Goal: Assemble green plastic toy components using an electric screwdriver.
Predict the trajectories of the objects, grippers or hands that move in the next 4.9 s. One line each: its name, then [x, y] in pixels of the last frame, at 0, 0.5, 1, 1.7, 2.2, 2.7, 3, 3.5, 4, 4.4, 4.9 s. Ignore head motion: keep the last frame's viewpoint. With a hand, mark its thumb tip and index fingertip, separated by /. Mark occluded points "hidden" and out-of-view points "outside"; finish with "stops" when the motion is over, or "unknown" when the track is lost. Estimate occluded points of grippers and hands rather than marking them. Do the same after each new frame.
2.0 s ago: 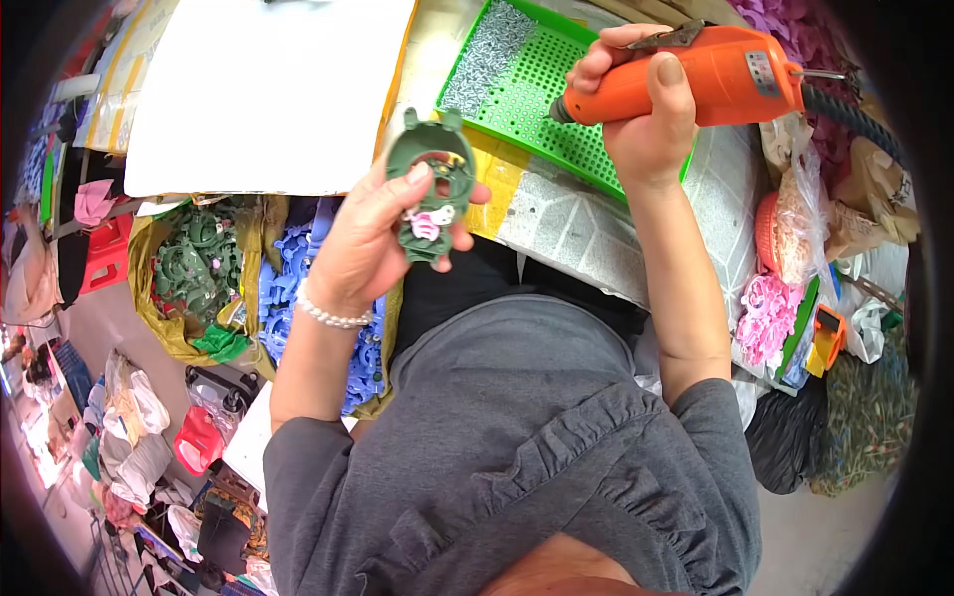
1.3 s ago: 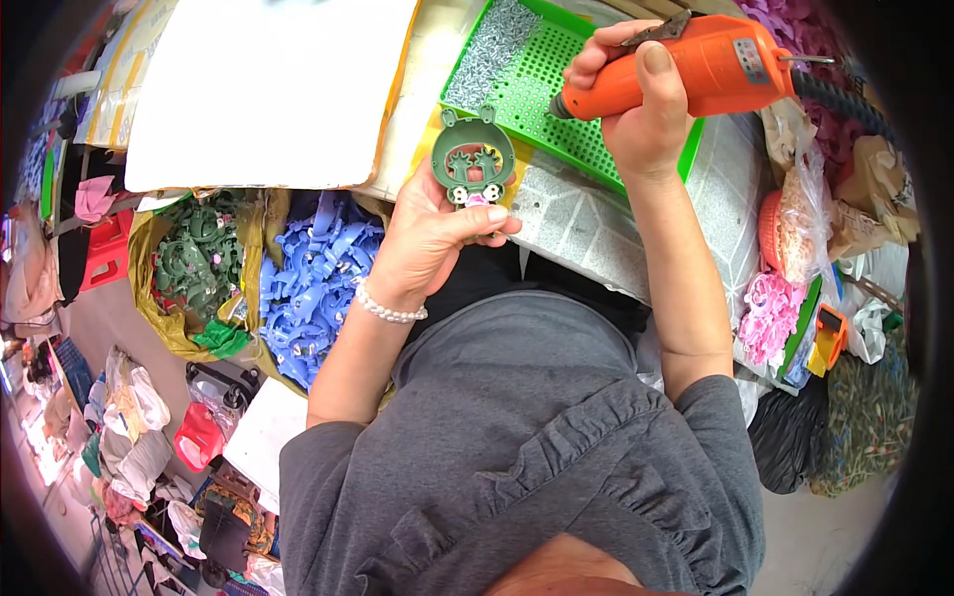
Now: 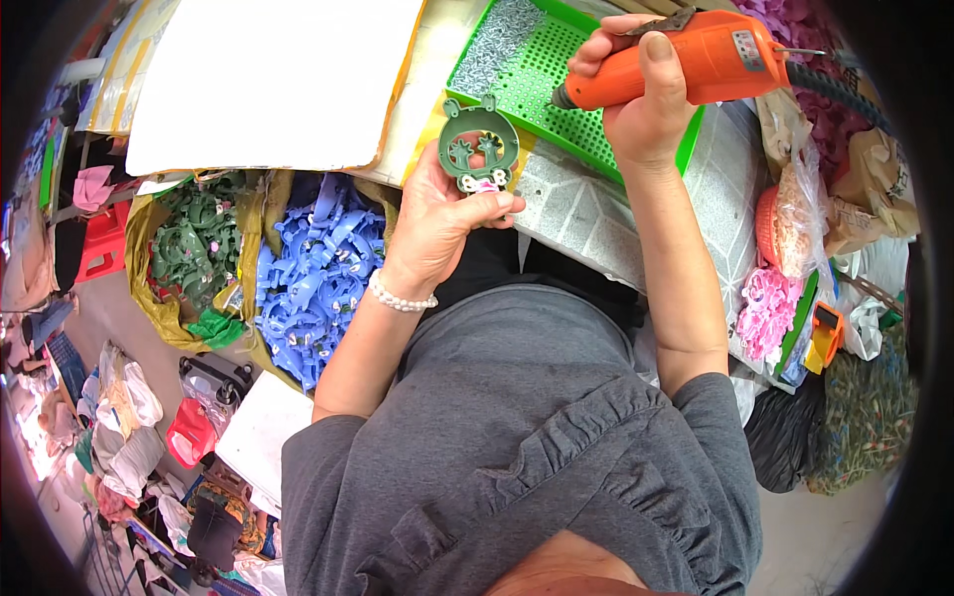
orange electric screwdriver: [686, 64] [684, 62] [686, 66] [723, 196] [714, 192] [705, 203] [737, 143] [682, 88] [681, 87] [716, 107] [701, 182]
green plastic toy frame: [479, 153] [479, 156] [480, 156] [482, 142] [489, 140] [494, 145] [465, 141] [473, 137] [481, 136] [485, 135] [512, 140]
left hand: [510, 196]/[485, 140] [510, 200]/[483, 138] [512, 197]/[484, 141] [527, 185]/[486, 136] [532, 184]/[497, 131] [540, 187]/[500, 136] [515, 176]/[478, 124] [521, 176]/[483, 127] [524, 178]/[486, 127] [523, 179]/[487, 130] [551, 187]/[514, 144]
right hand: [655, 40]/[612, 24] [652, 37]/[612, 23] [658, 42]/[617, 24] [813, 278]/[684, 87] [795, 268]/[671, 96] [765, 291]/[634, 128] [815, 199]/[697, 56] [665, 77]/[603, 41] [661, 70]/[606, 46] [756, 116]/[659, 36] [818, 293]/[668, 103]

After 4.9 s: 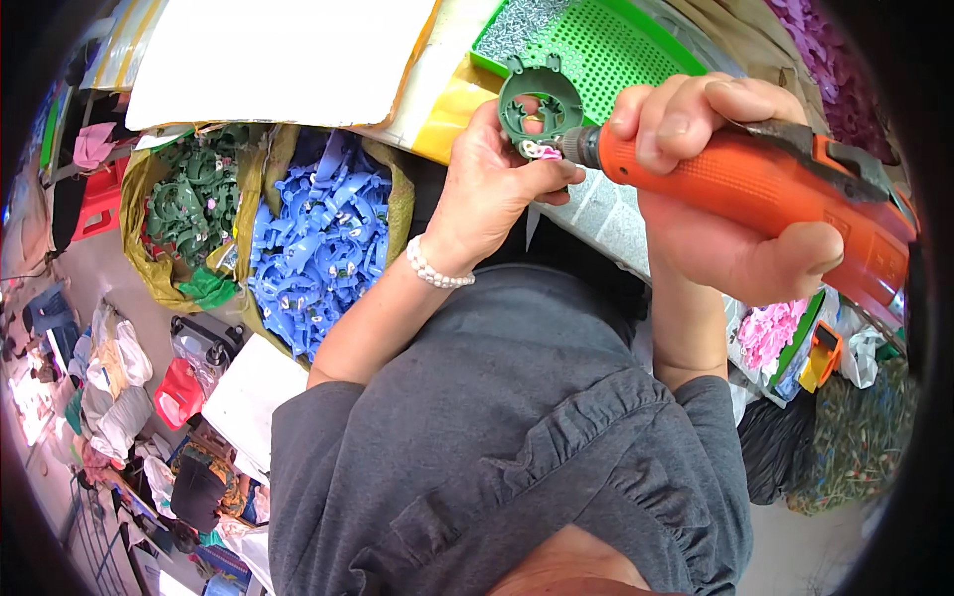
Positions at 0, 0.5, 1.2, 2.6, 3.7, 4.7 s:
orange electric screwdriver: [753, 186] [744, 192] [782, 211] [746, 142] [761, 173] [781, 190]
green plastic toy frame: [540, 113] [545, 115] [401, 82] hidden hidden hidden
left hand: [575, 167]/[540, 118] [583, 162]/[547, 121] [459, 125]/[400, 74] [198, 175]/[179, 182] [184, 25]/[150, 21] outside
right hand: [844, 321]/[736, 97] [813, 283]/[699, 94] [855, 307]/[794, 122] [774, 139]/[718, 77] [774, 168]/[733, 112] [777, 196]/[734, 129]

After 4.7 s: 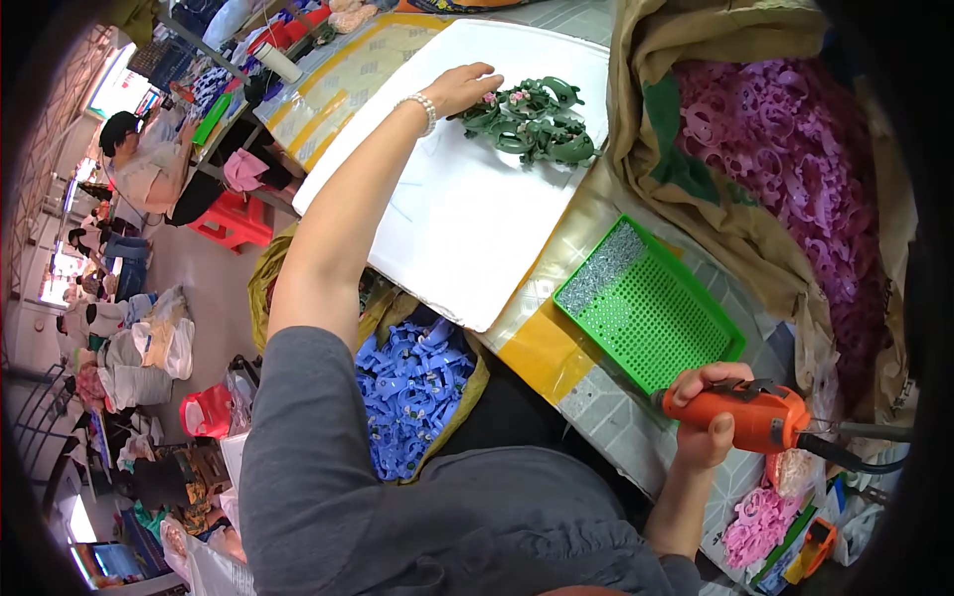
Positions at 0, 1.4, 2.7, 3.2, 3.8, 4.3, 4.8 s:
green plastic toy frame: hidden [545, 101] [540, 135] [550, 133] [568, 162] [531, 144] [538, 268]
left hand: [499, 79]/[491, 73] [498, 152]/[460, 166] [540, 138]/[515, 125] [571, 138]/[565, 113] [553, 177]/[568, 140] [499, 138]/[528, 120] [535, 278]/[552, 237]

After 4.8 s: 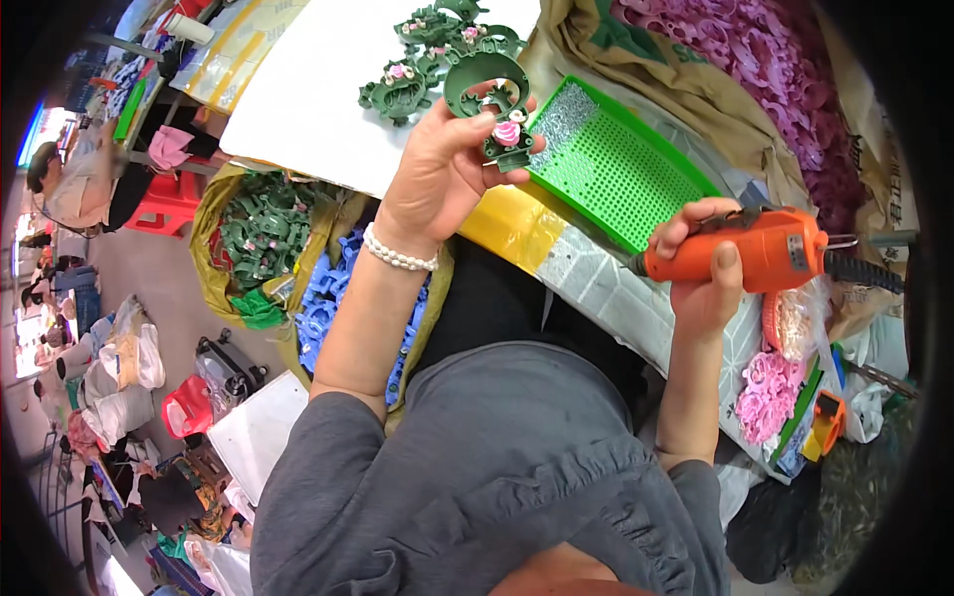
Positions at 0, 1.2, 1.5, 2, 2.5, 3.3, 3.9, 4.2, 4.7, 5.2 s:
orange electric screwdriver: [733, 252] [721, 269] [719, 269] [735, 249] [685, 130] [685, 133] [682, 131] [705, 141] [711, 240] [701, 245]
green plastic toy frame: [492, 104] [498, 154] [499, 159] [499, 169] [554, 221] [555, 223] [553, 218] [554, 218] stops
left hand: [490, 117]/[501, 82] [530, 192]/[505, 133] [533, 202]/[505, 139] [532, 192]/[510, 154] [580, 244]/[566, 213] [578, 246]/[567, 213] [577, 241]/[565, 210] [579, 245]/[566, 211] stops
right hand: [729, 248]/[695, 207] [723, 262]/[686, 218] [721, 261]/[685, 220] [732, 238]/[692, 193] [680, 105]/[652, 97] [680, 104]/[656, 102] [692, 109]/[662, 103] [712, 113]/[673, 102] [794, 324]/[682, 167] [769, 327]/[669, 185]

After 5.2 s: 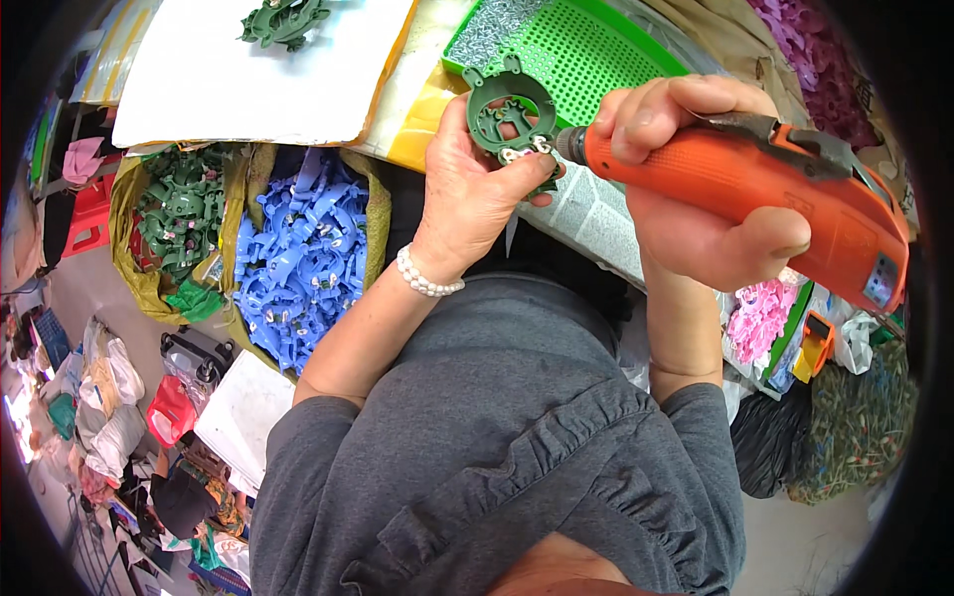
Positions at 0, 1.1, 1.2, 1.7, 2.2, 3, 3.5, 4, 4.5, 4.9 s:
orange electric screwdriver: [745, 182] [714, 20] [701, 13] [691, 17] [732, 46] [735, 183] [711, 190] [760, 200] [743, 176] [758, 172]
green plastic toy frame: [511, 121] [523, 131] [524, 129] [524, 126] [517, 122] [526, 113] [513, 110] [266, 100] [147, 180] hidden
left hand: [553, 157]/[519, 110] [552, 173]/[521, 113] [551, 170]/[521, 115] [552, 166]/[521, 112] [544, 159]/[519, 111] [556, 153]/[524, 116] [549, 139]/[516, 107] [311, 120]/[261, 96] [166, 162]/[124, 190] outside
right hand: [820, 304]/[700, 88] outside [745, 28]/outside [732, 36]/outside [757, 31]/outside [826, 298]/[701, 77] [785, 302]/[658, 95] [843, 295]/[756, 90] [792, 230]/[701, 91] [797, 207]/[713, 90]

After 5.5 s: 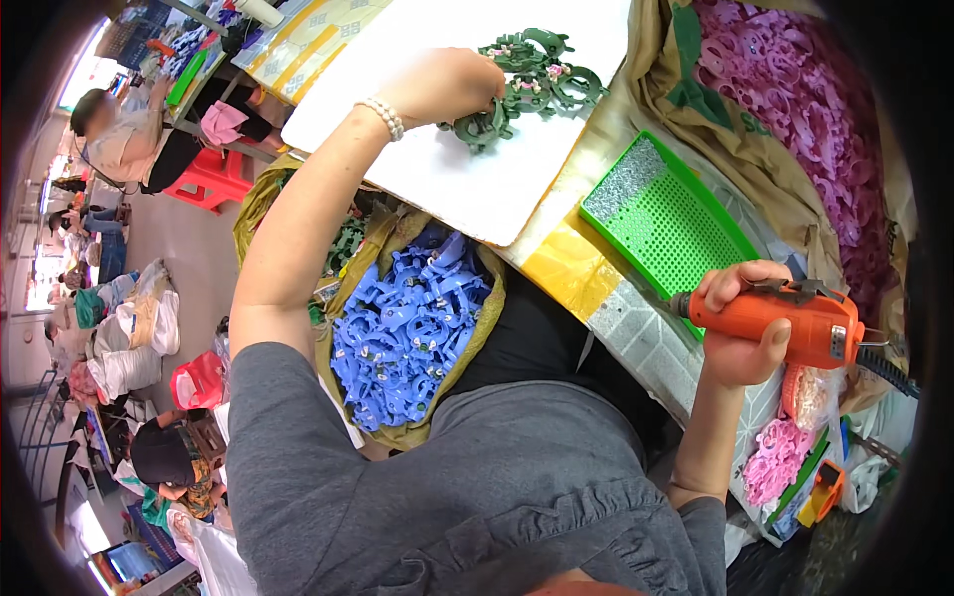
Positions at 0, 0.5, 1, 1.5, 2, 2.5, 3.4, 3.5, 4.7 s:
orange electric screwdriver: [775, 322] [781, 300] [766, 215] [746, 204] [744, 203] [752, 208] [773, 321] [772, 318] [747, 232]
green plastic toy frame: [483, 122] [499, 107] [554, 248] [592, 267] [596, 265] [599, 259] [617, 249] [619, 250] [604, 226]
left hand: [488, 100]/[496, 94] [491, 96]/[490, 90] [545, 240]/[578, 238] [602, 292]/[600, 256] [608, 290]/[607, 257] [613, 292]/[608, 251] [633, 286]/[622, 236] [635, 288]/[625, 237] [622, 258]/[606, 212]
right hand: [789, 331]/[753, 264] [797, 306]/[758, 245] [756, 198]/[726, 174] [734, 178]/[712, 167] [729, 174]/[708, 168] [746, 182]/[722, 170] [804, 359]/[744, 243] [797, 349]/[738, 243] [737, 216]/[711, 193]

